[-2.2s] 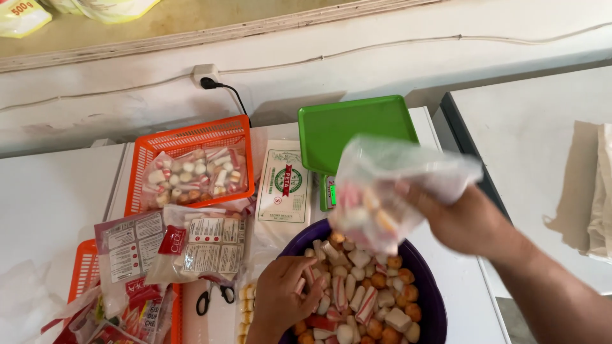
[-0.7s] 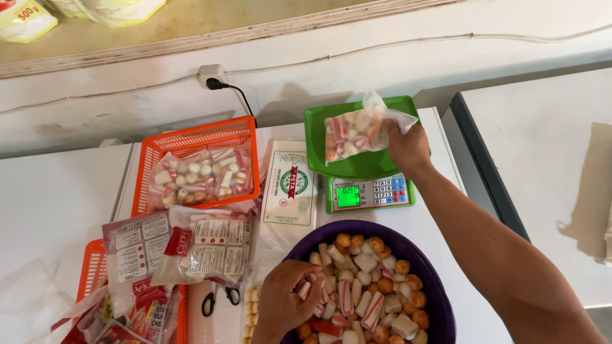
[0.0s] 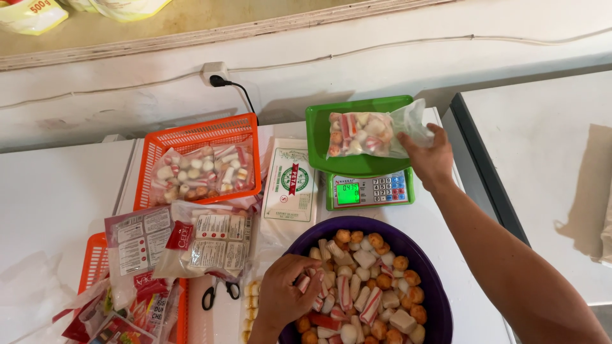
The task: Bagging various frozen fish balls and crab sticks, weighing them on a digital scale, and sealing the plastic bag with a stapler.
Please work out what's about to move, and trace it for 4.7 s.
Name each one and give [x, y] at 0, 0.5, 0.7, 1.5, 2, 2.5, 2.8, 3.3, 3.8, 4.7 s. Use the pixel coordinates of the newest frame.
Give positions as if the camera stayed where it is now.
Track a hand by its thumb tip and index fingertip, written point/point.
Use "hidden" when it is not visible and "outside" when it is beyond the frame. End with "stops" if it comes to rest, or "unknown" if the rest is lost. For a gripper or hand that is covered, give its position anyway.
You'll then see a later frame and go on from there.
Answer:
clear plastic bag of fish balls and crab sticks: [371, 133] [375, 133] [375, 133] [377, 134] [362, 127] [372, 146] [369, 239] [316, 243] [334, 217] [350, 226]
left hand: [320, 276]/[319, 265] [320, 275]/[319, 265] [320, 275]/[318, 264] [319, 276]/[318, 266] [320, 279]/[319, 268] [311, 271]/[310, 261] [327, 288]/[308, 232] [350, 303]/[349, 258] [347, 272]/[340, 233] [331, 219]/[334, 210]
right hand: [402, 138]/[429, 128] [441, 116]/[462, 113] [440, 116]/[460, 114] [430, 137]/[429, 144] [401, 92]/[399, 97] [387, 99]/[378, 95] [388, 210]/[396, 217] [326, 287]/[344, 281] [376, 302]/[353, 231] [403, 298]/[386, 257]

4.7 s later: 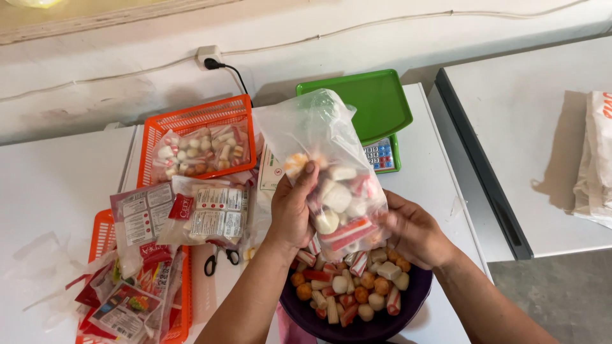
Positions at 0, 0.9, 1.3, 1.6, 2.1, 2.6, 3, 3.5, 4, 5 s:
clear plastic bag of fish balls and crab sticks: [327, 182] [352, 204] [359, 195] [352, 198] [340, 208] [338, 206] [328, 197] stops
left hand: [311, 178]/[315, 172] [340, 178]/[345, 133] [333, 161]/[333, 171] [336, 178]/[332, 177] [320, 193]/[321, 190] [313, 188]/[322, 183] [296, 173]/[303, 169] [300, 173]/[308, 168] [298, 172]/[305, 169] [298, 178]/[300, 170]
right hand: [372, 237]/[359, 206] [402, 184]/[350, 203] [385, 188]/[355, 208] [386, 240]/[375, 157] [364, 186]/[367, 189] [370, 184]/[367, 187] [383, 201]/[382, 198] [369, 276]/[362, 261] [364, 279]/[354, 259] [363, 284]/[350, 273]

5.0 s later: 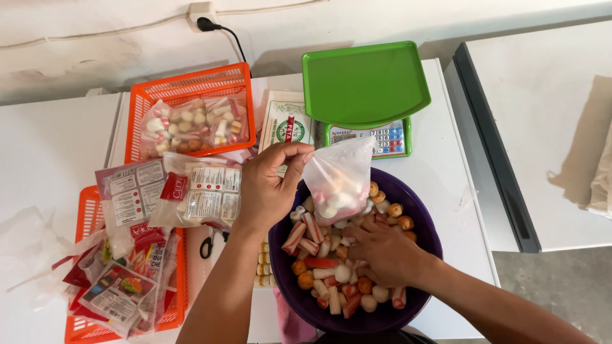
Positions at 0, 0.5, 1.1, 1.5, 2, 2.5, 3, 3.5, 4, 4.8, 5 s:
clear plastic bag of fish balls and crab sticks: [339, 183] [349, 179] [356, 198] [359, 208] [358, 208] [359, 201] [359, 202] [359, 195] [360, 199] [344, 197] [346, 187]
white ridged fish roll: hidden hidden hidden hidden hidden hidden hidden [365, 219] [358, 207] hidden hidden
left hand: [306, 158]/[308, 149] [330, 181]/[343, 171] [365, 228]/[369, 218] [207, 196]/[177, 214] [199, 203]/[186, 226] [316, 247]/[316, 241] [332, 249]/[330, 242] [367, 239]/[359, 222] [348, 219]/[349, 204] [358, 233]/[336, 192] [346, 226]/[339, 188]
right hand: [368, 267]/[354, 256] [369, 265]/[352, 252] [383, 222]/[387, 182] [385, 229]/[375, 215] [381, 232]/[374, 215] [389, 217]/[382, 208] [392, 224]/[379, 208] [386, 227]/[383, 196] [383, 232]/[378, 198] [379, 180]/[374, 195] [396, 216]/[365, 170]

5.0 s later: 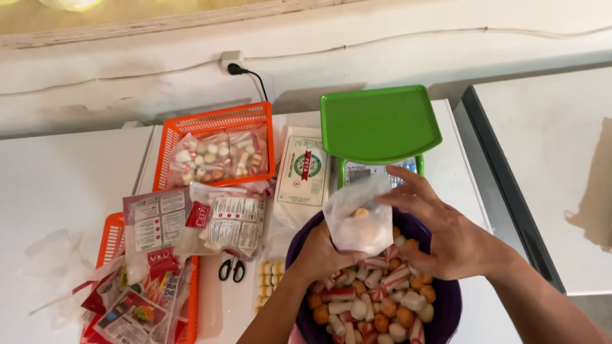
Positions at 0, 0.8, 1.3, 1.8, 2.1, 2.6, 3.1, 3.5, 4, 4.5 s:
clear plastic bag of fish balls and crab sticks: [360, 218] [369, 236] [370, 221] [365, 209] [357, 208] stops
left hand: [360, 257]/[353, 219] [343, 242]/[321, 245] [333, 212]/[326, 211] [343, 188]/[341, 185] [332, 167]/[328, 158] [352, 184]/[329, 155] [337, 183]/[335, 194] [332, 167]/[334, 164] [340, 184]/[337, 180] [357, 205]/[347, 203]
right hand: [409, 249]/[378, 203] [421, 231]/[420, 229] [409, 202]/[412, 196] [404, 171]/[401, 169] [393, 166]/[389, 161] [384, 169]/[375, 170] [388, 160]/[376, 170] [369, 190]/[368, 174] [385, 166]/[376, 177] [381, 158]/[375, 173]

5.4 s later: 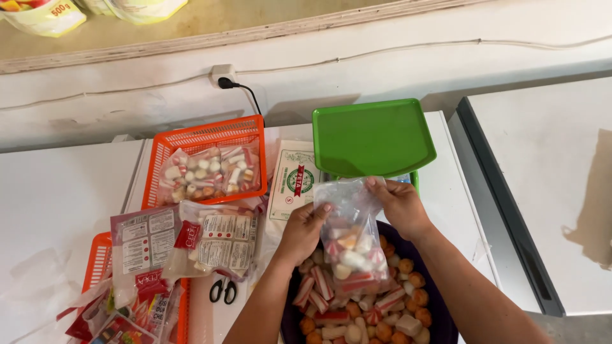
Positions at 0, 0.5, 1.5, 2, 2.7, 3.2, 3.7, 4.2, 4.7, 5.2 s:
clear plastic bag of fish balls and crab sticks: [352, 237] [347, 227] [351, 225] [354, 229] [363, 230] [358, 232] [352, 226] [357, 227] stops
left hand: [330, 199]/[331, 224] [315, 185]/[317, 214] [318, 169]/[325, 177] [343, 212]/[333, 211] [338, 219]/[347, 225] [323, 206]/[331, 208] [322, 187]/[321, 189] [330, 187]/[327, 190] [338, 200]/[336, 205] [340, 199]/[335, 197]
right hand: [369, 177]/[364, 195] [366, 177]/[357, 184] [374, 169]/[369, 181] [366, 197]/[366, 198] [372, 268]/[369, 236] [366, 221]/[366, 226] [371, 174]/[368, 178] [368, 195]/[368, 192] stops

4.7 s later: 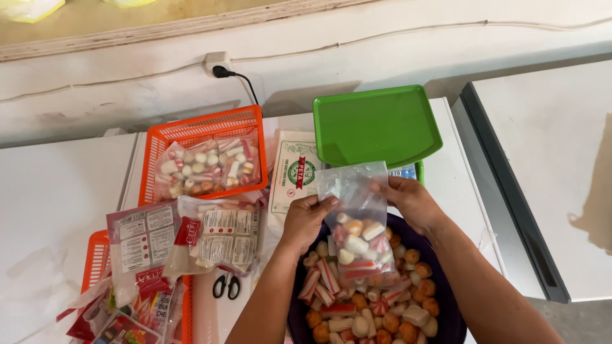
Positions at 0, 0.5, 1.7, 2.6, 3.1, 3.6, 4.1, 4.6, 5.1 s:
left hand: [338, 199]/[336, 205] [340, 198]/[334, 196] [340, 208]/[335, 204] [343, 188]/[336, 186] [357, 180]/[354, 171] [359, 175]/[355, 170] [374, 183]/[369, 170] [373, 176]/[371, 172] [377, 176]/[376, 169]
right hand: [371, 187]/[369, 187] [370, 190]/[366, 187] [363, 204]/[363, 195] [374, 187]/[370, 181] [370, 186]/[369, 173] [368, 207]/[369, 205] [370, 196]/[372, 195] [373, 231]/[388, 191] [379, 212]/[389, 215]

